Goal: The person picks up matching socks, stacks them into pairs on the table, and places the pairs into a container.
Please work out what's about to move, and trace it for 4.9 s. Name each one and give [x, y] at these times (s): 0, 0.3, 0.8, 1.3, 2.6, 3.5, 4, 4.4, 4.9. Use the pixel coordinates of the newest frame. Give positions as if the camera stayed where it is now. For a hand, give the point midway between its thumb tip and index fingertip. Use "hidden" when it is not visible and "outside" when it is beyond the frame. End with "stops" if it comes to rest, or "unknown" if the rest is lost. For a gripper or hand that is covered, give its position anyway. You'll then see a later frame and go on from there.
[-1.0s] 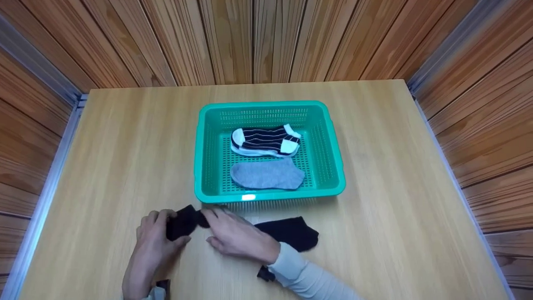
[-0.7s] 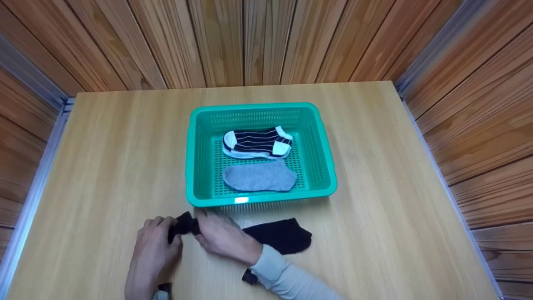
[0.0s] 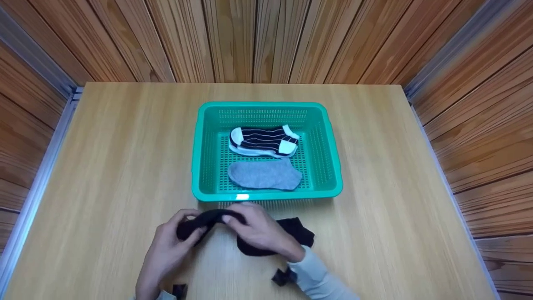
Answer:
black ankle sock: [208, 218] [233, 232] [260, 238] [264, 236] [265, 232] [260, 239] [258, 238] [268, 227] [270, 232]
left hand: [206, 221] [215, 230] [242, 233] [239, 232] [242, 236] [236, 232] [236, 234] [247, 236] [266, 234]
right hand: [227, 220] [258, 221] [284, 224] [298, 226] [289, 220] [288, 223] [272, 238] [258, 241] [267, 230]

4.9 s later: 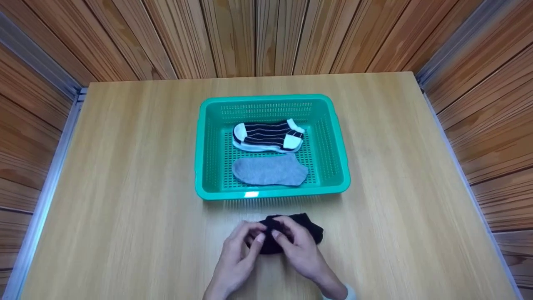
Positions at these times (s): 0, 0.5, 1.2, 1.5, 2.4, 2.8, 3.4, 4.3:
black ankle sock: [276, 230] [280, 238] [285, 229] [283, 233] [281, 234] [279, 234] [278, 237] [280, 208]
black ankle sock: hidden hidden hidden hidden hidden [278, 246] [280, 251] [282, 221]
left hand: [271, 231] [280, 238] [258, 233] [262, 232] [261, 236] [262, 236] [256, 239] [252, 201]
right hand: [273, 228] [290, 227] [314, 210] [308, 218] [305, 226] [303, 228] [306, 233] [318, 202]

